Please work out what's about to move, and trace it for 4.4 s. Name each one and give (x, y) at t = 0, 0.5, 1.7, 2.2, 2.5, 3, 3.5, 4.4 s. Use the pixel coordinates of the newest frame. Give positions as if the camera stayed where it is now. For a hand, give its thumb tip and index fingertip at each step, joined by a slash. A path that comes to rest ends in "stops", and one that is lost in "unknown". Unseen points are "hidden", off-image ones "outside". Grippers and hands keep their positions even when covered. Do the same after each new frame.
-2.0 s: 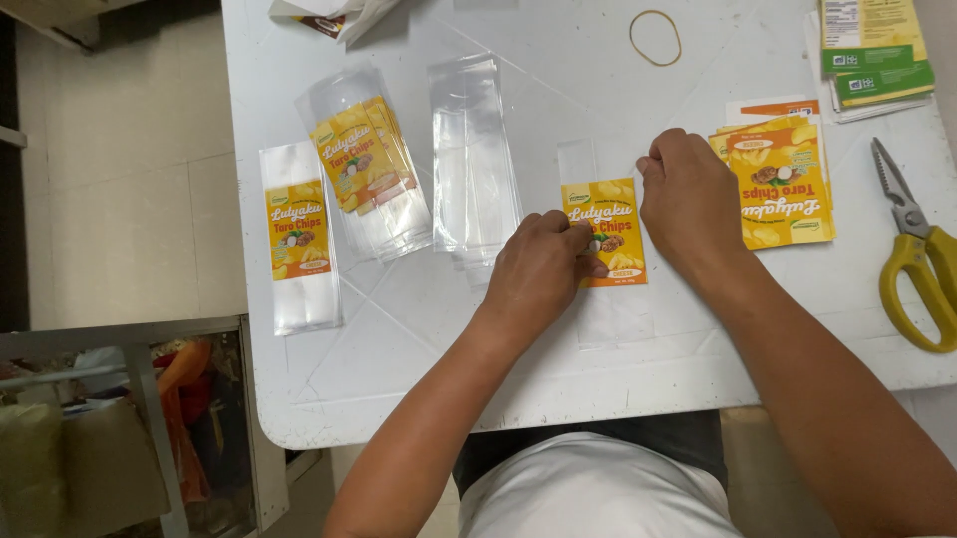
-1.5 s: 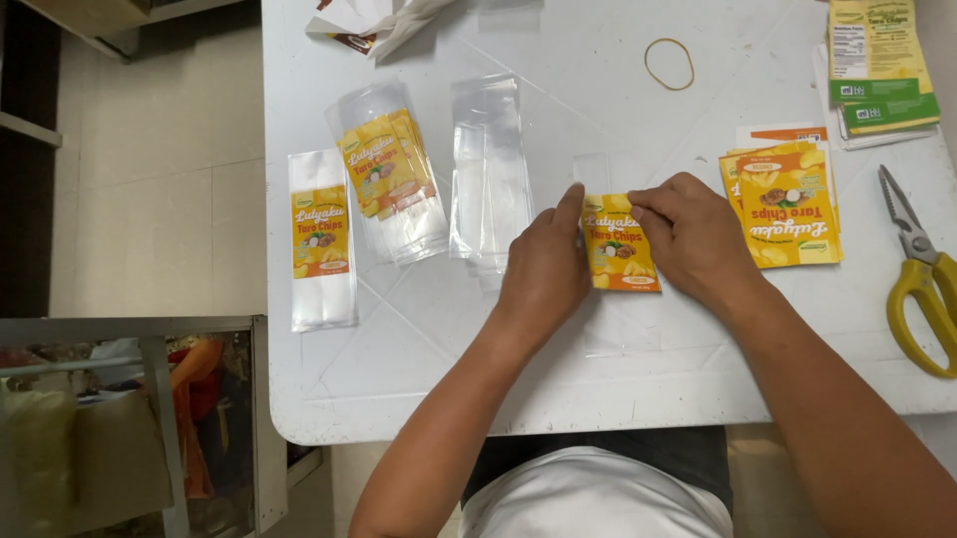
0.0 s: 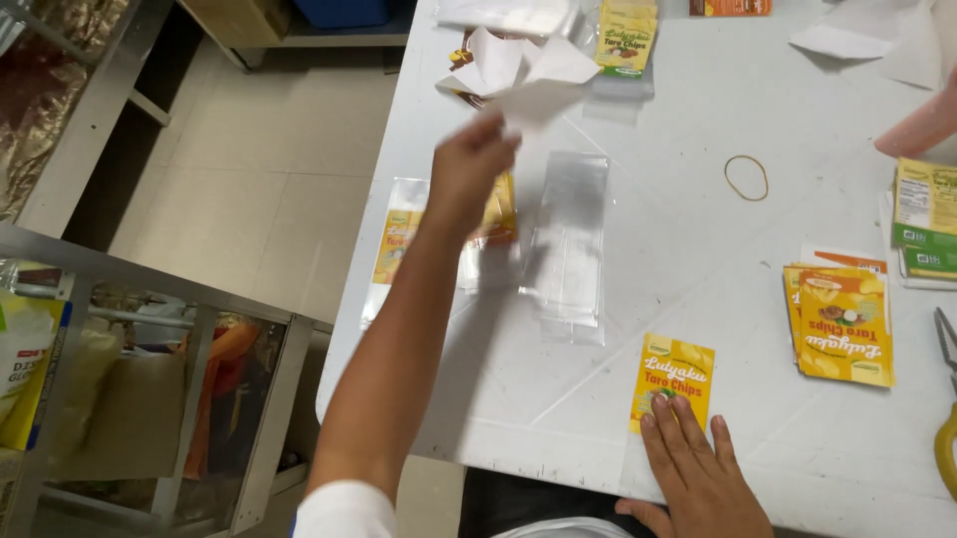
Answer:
yellow taro chips label: (671, 386) (732, 358) (477, 198) (481, 211) stops
clear plastic bag: (668, 396) (761, 376) (477, 208) (480, 217) stops
white label backing paper: (535, 102) (535, 67) stops
clear plastic bag: hidden hidden hidden hidden (579, 243) (587, 243) (677, 333) (681, 329)
yellow taro chips label: (843, 329) (843, 329) (843, 329) (843, 329) (843, 329) (843, 329) (863, 331) (840, 332)
left hand: (518, 144)/(496, 118) (635, 352)/(617, 298) (479, 214)/(474, 217) (529, 288)/(522, 253) (571, 330)/(568, 292) (571, 297)/(569, 294) (713, 433)/(691, 420) (710, 426)/(694, 403)
right hand: (615, 507)/(645, 418) (856, 447)/(799, 398) (753, 411)/(734, 383) (743, 416)/(724, 389) (746, 428)/(730, 403) (887, 365)/(914, 351) (862, 347)/(904, 342) (838, 351)/(910, 351)

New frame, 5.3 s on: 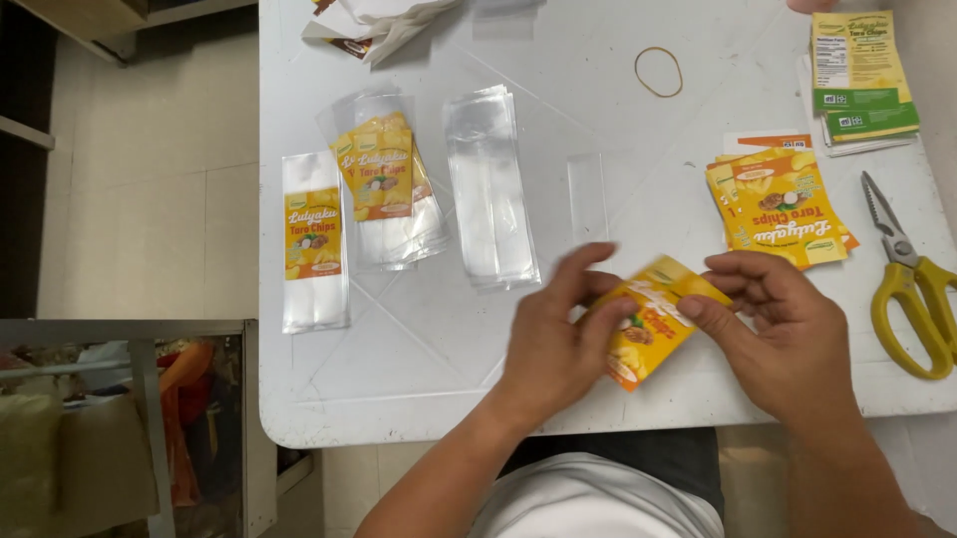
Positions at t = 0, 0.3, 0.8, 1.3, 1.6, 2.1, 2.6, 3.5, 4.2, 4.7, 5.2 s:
yellow taro chips label: (653, 320) (610, 305) (597, 304) (601, 307) (600, 307) (599, 305) (601, 305) (600, 304) (600, 303) (607, 294) (632, 268)
left hand: (626, 304)/(624, 289) (622, 313)/(618, 313) (635, 310)/(597, 319) (640, 316)/(602, 323) (642, 314)/(600, 320) (638, 310)/(600, 317) (642, 311)/(602, 320) (640, 310)/(599, 317) (636, 307)/(600, 317) (646, 307)/(615, 301) (644, 310)/(649, 304)
right hand: (683, 303)/(703, 273) (641, 318)/(645, 291) (656, 323)/(682, 305) (661, 327)/(695, 307) (662, 327)/(693, 309) (660, 325)/(690, 313) (666, 321)/(699, 307) (661, 322)/(696, 305) (659, 320)/(690, 308) (668, 316)/(712, 295) (671, 309)/(721, 290)

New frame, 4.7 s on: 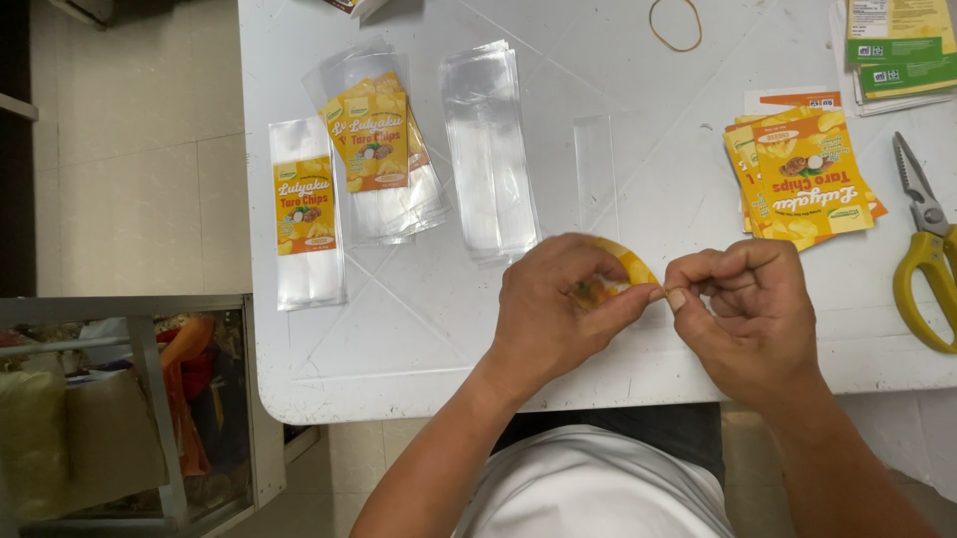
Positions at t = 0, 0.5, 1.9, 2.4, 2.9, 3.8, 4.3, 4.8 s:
yellow taro chips label: (613, 275) (641, 247) (622, 254) (627, 246) (618, 248) (643, 288) (625, 219) (621, 211)
left hand: (655, 288)/(622, 283) (653, 291)/(658, 286) (647, 296)/(657, 297) (643, 294)/(653, 298) (647, 298)/(646, 306) (646, 267)/(617, 226) (599, 226)/(590, 135) (608, 236)/(603, 228)
right hand: (677, 297)/(725, 276) (681, 290)/(736, 270) (678, 297)/(734, 286) (667, 294)/(693, 311) (671, 296)/(717, 295) (650, 285)/(638, 307) (639, 230)/(665, 231) (652, 230)/(667, 231)

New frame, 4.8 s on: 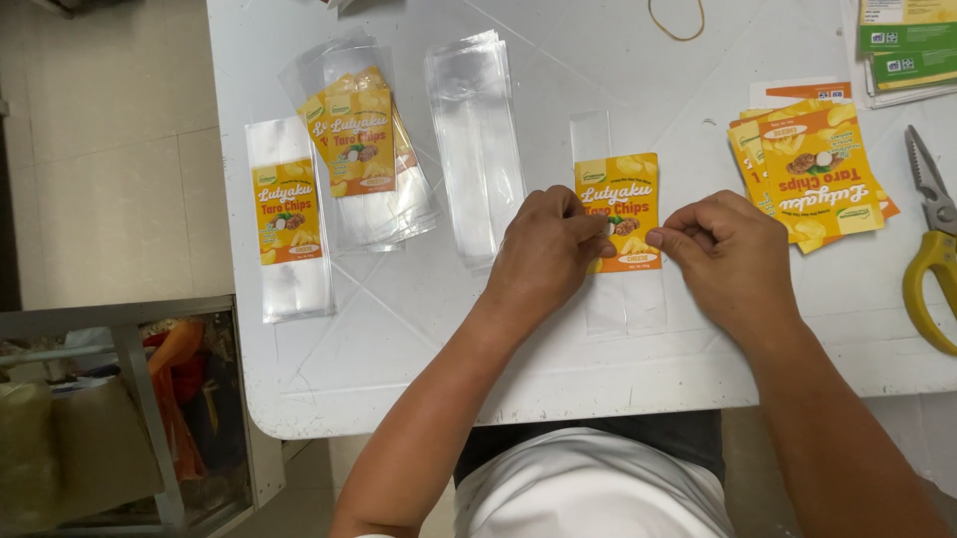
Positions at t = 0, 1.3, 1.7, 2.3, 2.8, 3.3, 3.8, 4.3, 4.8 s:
clear plastic bag: (618, 223) (618, 223) (618, 223) (618, 223) (618, 223) (618, 223) (626, 226) (619, 236) (651, 336)
yellow taro chips label: (619, 214) (618, 214) (618, 214) (618, 215) (621, 216) (623, 217) (624, 208) (619, 221) (650, 323)
white label backing paper: hidden hidden hidden hidden hidden hidden (625, 252) (503, 410) (475, 411)
left hand: (606, 240)/(600, 231) (606, 243)/(606, 213) (607, 247)/(606, 213) (607, 246)/(606, 212) (608, 254)/(609, 217) (569, 224)/(570, 165) (595, 264)/(558, 185) (491, 403)/(454, 410) (453, 402)/(461, 389)
right hand: (652, 233)/(668, 234) (650, 235)/(669, 235) (649, 235)/(668, 235) (650, 235)/(668, 237) (651, 155)/(684, 151) (647, 181)/(634, 175) (637, 191)/(636, 172) (599, 267)/(608, 229) (675, 401)/(656, 352)

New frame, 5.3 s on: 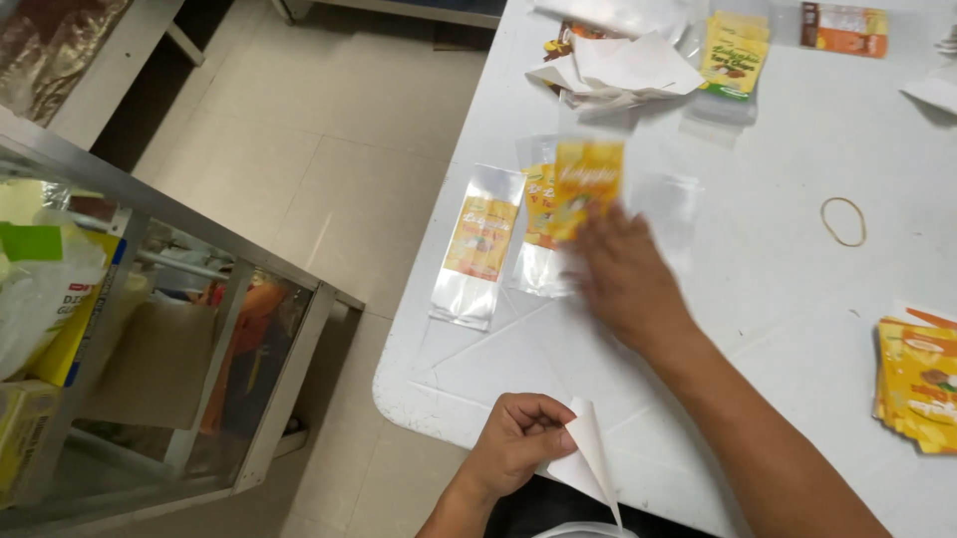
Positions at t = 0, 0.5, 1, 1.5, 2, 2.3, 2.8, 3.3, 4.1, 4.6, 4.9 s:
yellow taro chips label: (586, 190) (574, 205) stops
white label backing paper: (586, 460) (645, 98) (696, 64) (696, 64) (696, 64) hidden hidden hidden hidden hidden hidden
clear plastic bag: hidden hidden (678, 248) (665, 264) (768, 299) (776, 371) (778, 361) (817, 341) stops
yellow taro chips label: (927, 386) (927, 386) (927, 386) (950, 388) outside outside (952, 408) (775, 375) (799, 413) (774, 392) (772, 386)
left hand: (575, 439)/(574, 424) (599, 150)/(593, 121) (670, 362)/(687, 295) (651, 359)/(660, 318) (745, 391)/(749, 385) (779, 460)/(774, 450) (805, 465)/(769, 438) (776, 370)/(780, 371) (799, 389)/(801, 382) (824, 397)/(799, 397) (831, 402)/(790, 402)
right hand: (586, 273)/(588, 224) (718, 363)/(734, 329) (922, 407)/(947, 390) (950, 390)/outside outside outside outside (796, 428)/(812, 395) (821, 418)/(808, 388) (805, 421)/(812, 404) (814, 422)/(840, 409)

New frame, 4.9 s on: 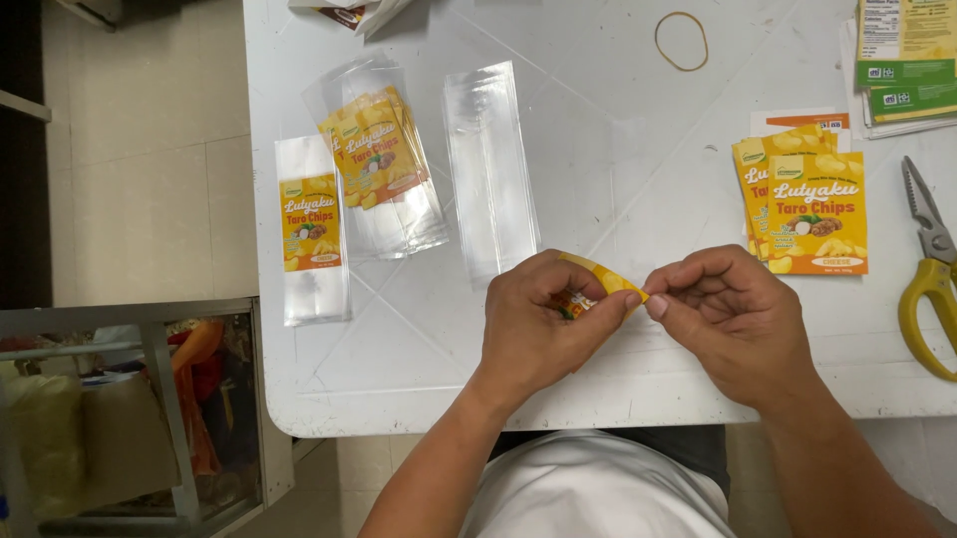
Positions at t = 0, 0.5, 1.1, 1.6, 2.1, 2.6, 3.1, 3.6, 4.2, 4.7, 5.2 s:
yellow taro chips label: (598, 288) (600, 294) (601, 294) (599, 290) (599, 289) (607, 288) (619, 252) (632, 254) (629, 268) (621, 295) (622, 258)
left hand: (637, 295)/(601, 309) (641, 302)/(602, 314) (643, 303)/(607, 315) (639, 298)/(607, 308) (638, 296)/(606, 309) (644, 298)/(612, 311) (655, 297)/(659, 290) (649, 297)/(650, 298) (607, 283)/(610, 291) (612, 280)/(620, 276) (613, 257)/(578, 173)
right hand: (655, 307)/(674, 286) (662, 309)/(697, 295) (666, 313)/(696, 302) (663, 311)/(687, 310) (663, 303)/(686, 309) (668, 308)/(706, 303) (685, 294)/(734, 286) (673, 297)/(701, 318) (677, 294)/(673, 258) (661, 329)/(612, 295) (640, 267)/(647, 272)

